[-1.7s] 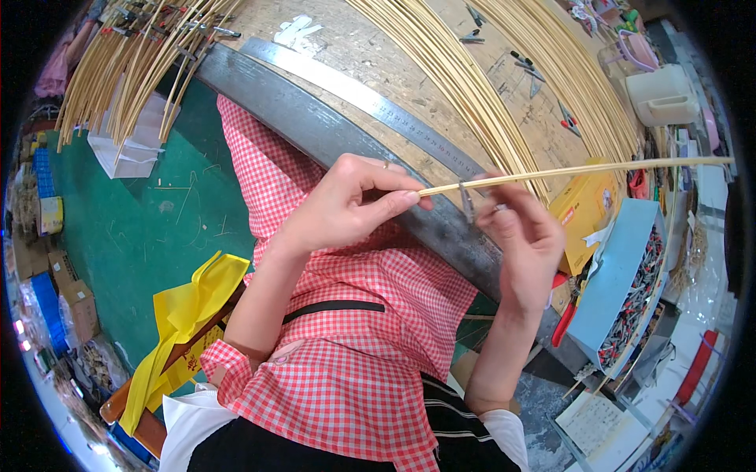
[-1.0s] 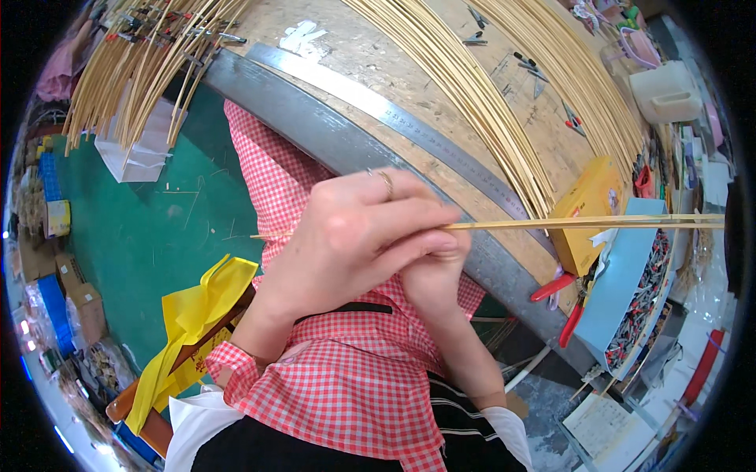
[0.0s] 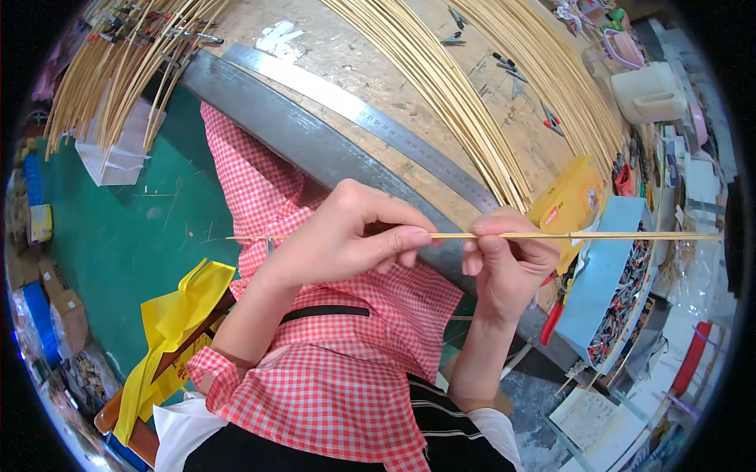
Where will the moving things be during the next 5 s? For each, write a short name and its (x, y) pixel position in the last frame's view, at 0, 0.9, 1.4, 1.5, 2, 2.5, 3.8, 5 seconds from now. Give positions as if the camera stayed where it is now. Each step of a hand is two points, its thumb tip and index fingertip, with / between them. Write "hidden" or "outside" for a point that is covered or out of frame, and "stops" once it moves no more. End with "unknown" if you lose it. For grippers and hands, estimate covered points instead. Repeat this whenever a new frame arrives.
pair of thin bamboo strips: (467, 236) (457, 170) (439, 180) (436, 181) (433, 189) (427, 195) (431, 228) (403, 187)
small metal clip: (269, 245) (246, 231) (242, 236) (245, 235) (245, 234) (244, 233) (224, 235) (198, 250)
metal clip with red tips: (554, 129) (534, 127) (493, 179) (451, 204) (437, 205) (430, 217) hidden hidden
left hand: (421, 240)/(428, 243) (387, 187)/(392, 189) (393, 193)/(398, 188) (394, 192)/(398, 187) (403, 197)/(407, 189) (399, 202)/(404, 195) (407, 234)/(412, 222) (390, 189)/(389, 197)
right hand: (476, 234)/(479, 224) (543, 131)/(547, 127) (510, 188)/(503, 168) (460, 218)/(458, 194) (440, 215)/(440, 192) (444, 232)/(443, 198) (500, 232)/(499, 216) (542, 120)/(546, 114)

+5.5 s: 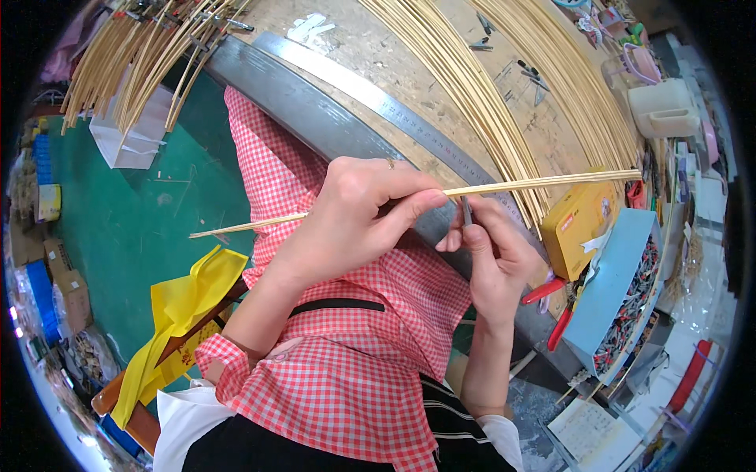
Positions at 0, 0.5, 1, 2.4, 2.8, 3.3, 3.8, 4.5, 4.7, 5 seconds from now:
pair of thin bamboo strips: (443, 194) (433, 197) (423, 237) outside hidden hidden hidden hidden hidden hidden
small metal clip: (221, 237) (218, 231) (224, 222) hidden hidden hidden hidden hidden hidden hidden
metal clip with red tips: (467, 211) (468, 205) (498, 273) hidden hidden hidden hidden hidden hidden hidden
left hand: (432, 194)/(434, 193) (432, 198)/(434, 194) (447, 239)/(449, 232) unknown
right hand: (466, 224)/(462, 198) (464, 221)/(463, 195) (548, 258)/(533, 244) (628, 253)/(617, 235) (624, 237)/(608, 221) (614, 165)/(601, 162) (579, 116)/(583, 116) (580, 128)/(584, 128) (589, 127)/(593, 127) (615, 155)/(616, 159)

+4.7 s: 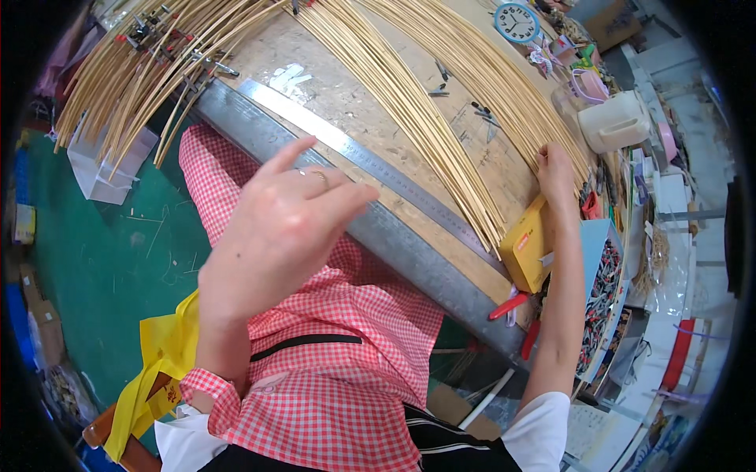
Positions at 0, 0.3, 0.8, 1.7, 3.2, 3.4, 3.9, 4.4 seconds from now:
thin bamboo strip: hidden (531, 119) (354, 156) (286, 131) (317, 142) (325, 143) (334, 147) (310, 143)
thin bamboo strip: hidden (536, 119) (378, 151) (293, 136) (469, 171) (463, 184) (566, 221) (319, 147)
left hand: (348, 210)/(368, 196) (378, 221)/(395, 205) (369, 180)/(386, 160) (324, 178)/(332, 173) (346, 191)/(352, 188) (357, 193)/(362, 189) (364, 195)/(369, 192) (343, 183)/(351, 179)
right hand: (540, 155)/(545, 154) (565, 176)/(566, 179) (446, 287)/(447, 285) (417, 283)/(420, 280) (518, 287)/(518, 293) (509, 296)/(513, 302) (555, 313)/(554, 316) (437, 296)/(443, 301)

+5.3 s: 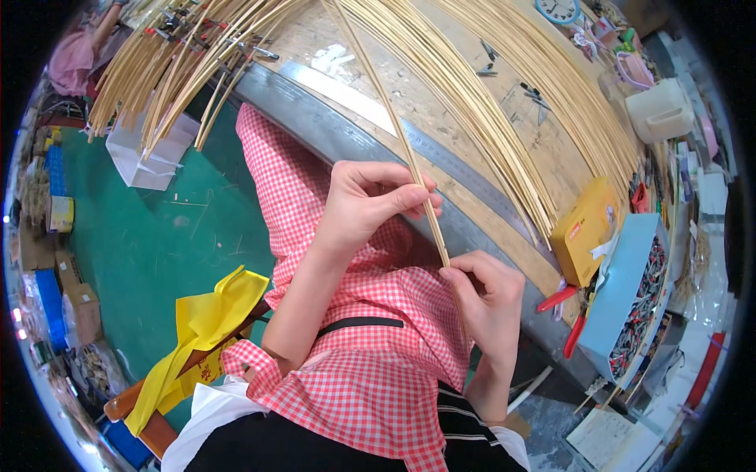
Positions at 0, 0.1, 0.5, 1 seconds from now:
thin bamboo strip: (399, 130) (400, 124) (590, 202) (638, 233)
thin bamboo strip: (402, 130) (403, 124) (592, 203) (638, 236)
left hand: (422, 189)/(429, 185) (424, 188)/(429, 179) (509, 245)/(528, 223) (519, 239)/(540, 222)
right hand: (451, 270)/(455, 268) (447, 271)/(452, 267) (553, 218)/(565, 214) (563, 227)/(575, 221)

